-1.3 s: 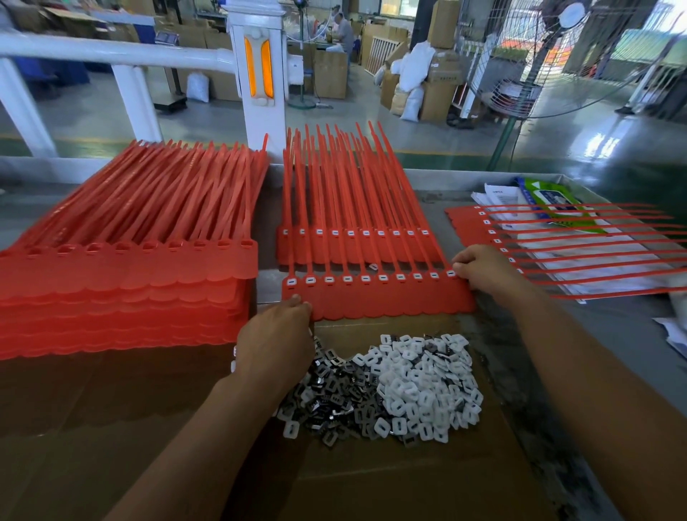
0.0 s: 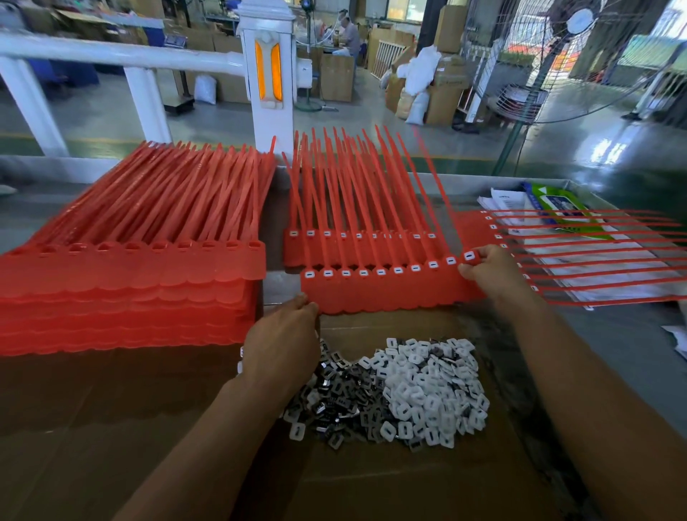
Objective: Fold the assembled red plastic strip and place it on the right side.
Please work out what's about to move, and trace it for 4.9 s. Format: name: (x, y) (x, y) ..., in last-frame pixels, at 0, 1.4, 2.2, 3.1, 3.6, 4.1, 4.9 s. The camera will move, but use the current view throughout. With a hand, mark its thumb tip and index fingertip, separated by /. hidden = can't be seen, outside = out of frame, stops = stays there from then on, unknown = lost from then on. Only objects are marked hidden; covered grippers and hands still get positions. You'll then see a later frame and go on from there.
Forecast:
red plastic seal strip with white inserts: (386, 264) (361, 231) (368, 233) stops
red plastic seal strip: (148, 243) (148, 243) (148, 243) (160, 233) (238, 254) (372, 243) (384, 272)
left hand: (311, 313)/(320, 285) (304, 316)/(315, 308) (307, 318)/(313, 314) (303, 315)/(314, 313) (295, 313)/(303, 308) (317, 280)/(282, 231) (301, 301)/(304, 245)
right hand: (451, 266)/(458, 252) (427, 244)/(447, 230) (277, 251)/(290, 267) (254, 232)/(246, 223) (333, 255)/(327, 225) (444, 276)/(439, 247) (453, 293)/(449, 270)

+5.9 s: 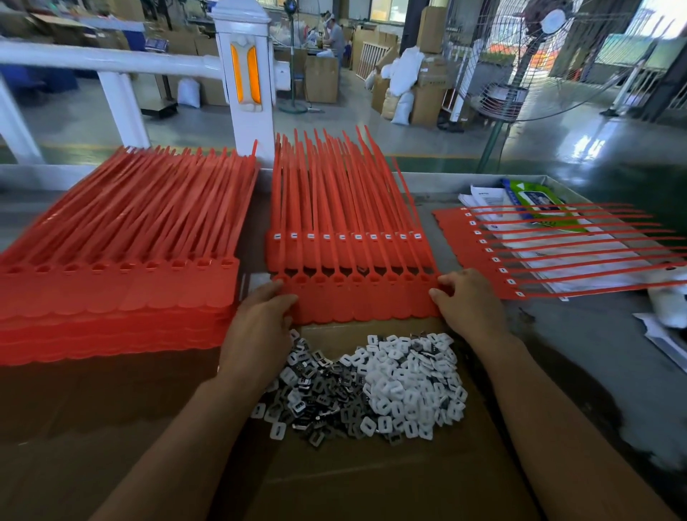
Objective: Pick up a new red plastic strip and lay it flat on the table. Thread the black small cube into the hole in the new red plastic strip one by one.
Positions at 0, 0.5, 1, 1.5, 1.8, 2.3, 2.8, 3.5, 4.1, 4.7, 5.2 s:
small dark metal clip: hidden hidden hidden hidden (309, 346) (319, 294) (282, 278) (280, 288) (282, 283) (282, 289) (282, 289)
left hand: (279, 311)/(292, 285) (279, 324)/(310, 297) (279, 324)/(309, 297) (282, 325)/(312, 301) (285, 324)/(316, 305) (285, 324)/(316, 300) (295, 329)/(315, 309) (295, 322)/(318, 305) (295, 331)/(315, 310) (294, 327)/(317, 304) (294, 327)/(317, 303)
right hand: (430, 284)/(440, 271) (430, 283)/(441, 269) (362, 305)/(357, 301) (308, 352)/(303, 340) (309, 348)/(307, 342) (314, 293)/(313, 297) (286, 280)/(280, 272) (282, 279)/(280, 279) (284, 279)/(277, 278) (339, 360)/(331, 353) (338, 352)/(339, 345)

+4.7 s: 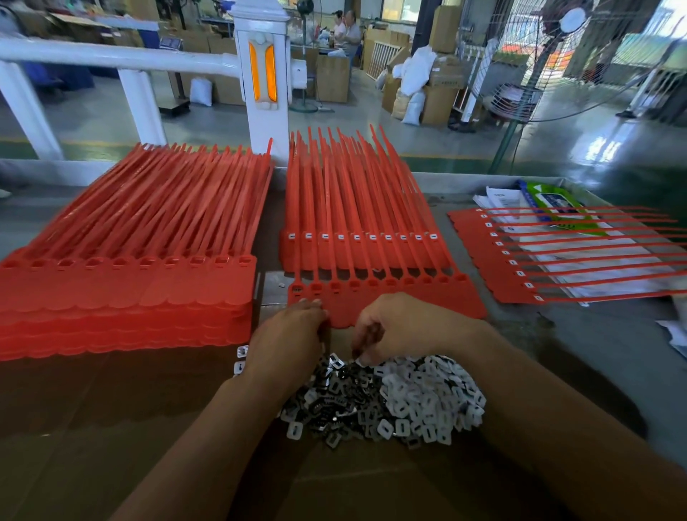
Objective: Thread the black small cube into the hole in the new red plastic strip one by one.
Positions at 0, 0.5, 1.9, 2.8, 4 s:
small white plastic insert: (360, 360) (361, 352) (296, 288) stops
right hand: (354, 361)/(346, 354) (354, 353)/(356, 346) (292, 285)/(292, 285) (288, 287)/(300, 270) (341, 370)/(331, 356)

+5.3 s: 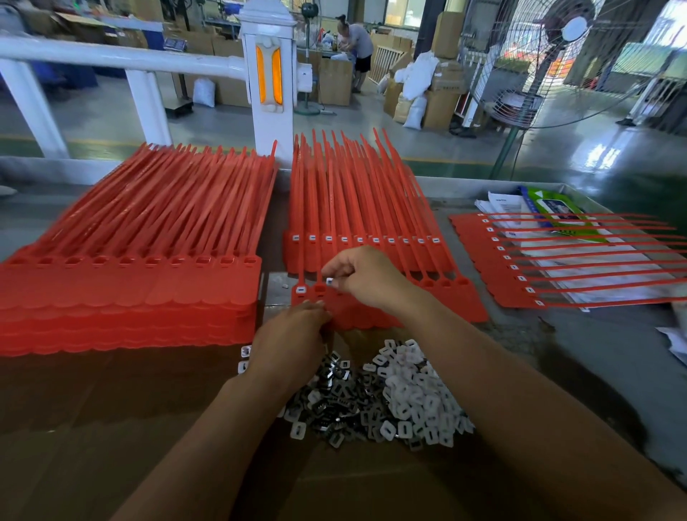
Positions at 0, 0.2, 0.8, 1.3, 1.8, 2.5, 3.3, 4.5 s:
small white plastic insert: hidden hidden hidden hidden (389, 343) (387, 337) (333, 282) (319, 289)
right hand: (330, 281)/(319, 273) (317, 282)/(311, 277) (320, 284)/(314, 280) (326, 286)/(315, 281) (358, 314)/(351, 311) (381, 336)/(383, 332) (329, 280)/(324, 278) (311, 290)/(321, 272)

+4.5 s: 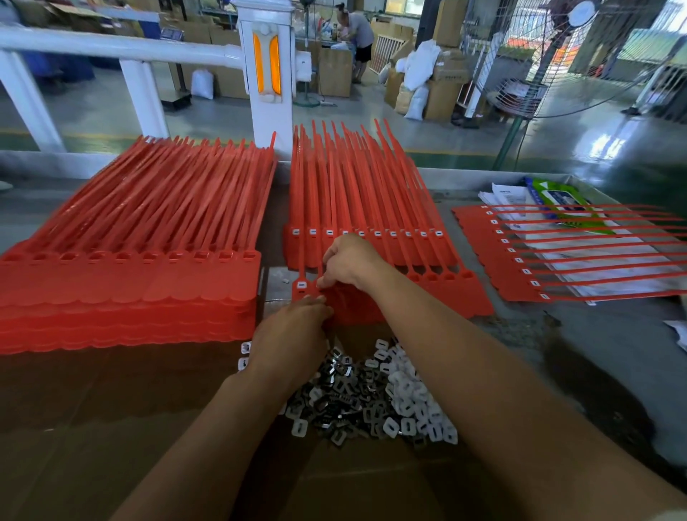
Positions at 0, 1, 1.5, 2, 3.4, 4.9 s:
small dark metal clip: hidden (334, 347) (337, 316) (339, 288) (339, 282) (340, 283)
right hand: (312, 285)/(322, 267) (334, 348)/(335, 338) (340, 336)/(334, 327) (354, 295)/(331, 295) (339, 279)/(335, 280) (341, 365)/(332, 353)

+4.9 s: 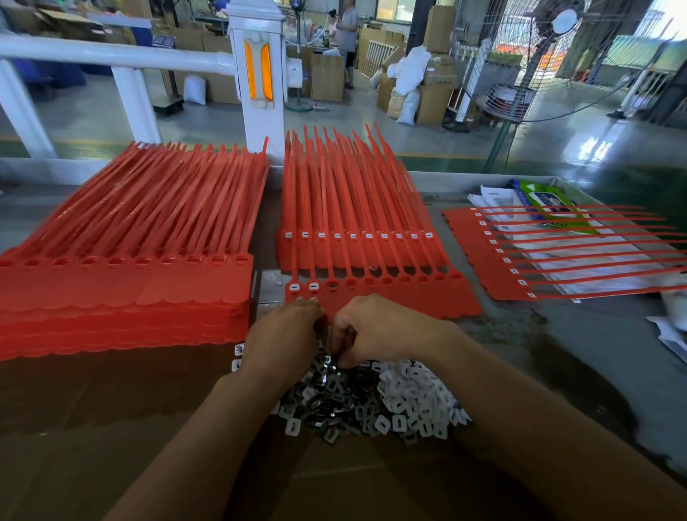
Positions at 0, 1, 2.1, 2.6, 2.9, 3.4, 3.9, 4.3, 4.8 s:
small dark metal clip: (334, 360) (352, 275) (350, 282) stops
small dark metal clip: hidden hidden hidden hidden hidden (330, 367) (346, 320) (372, 270) (370, 279)
right hand: (333, 365)/(325, 353) (355, 273)/(348, 273) (348, 285)/(342, 281) (350, 279)/(344, 274) (338, 310)/(337, 304) (328, 369)/(323, 360) (340, 320)/(344, 320) (376, 269)/(372, 273) (372, 276)/(366, 283)

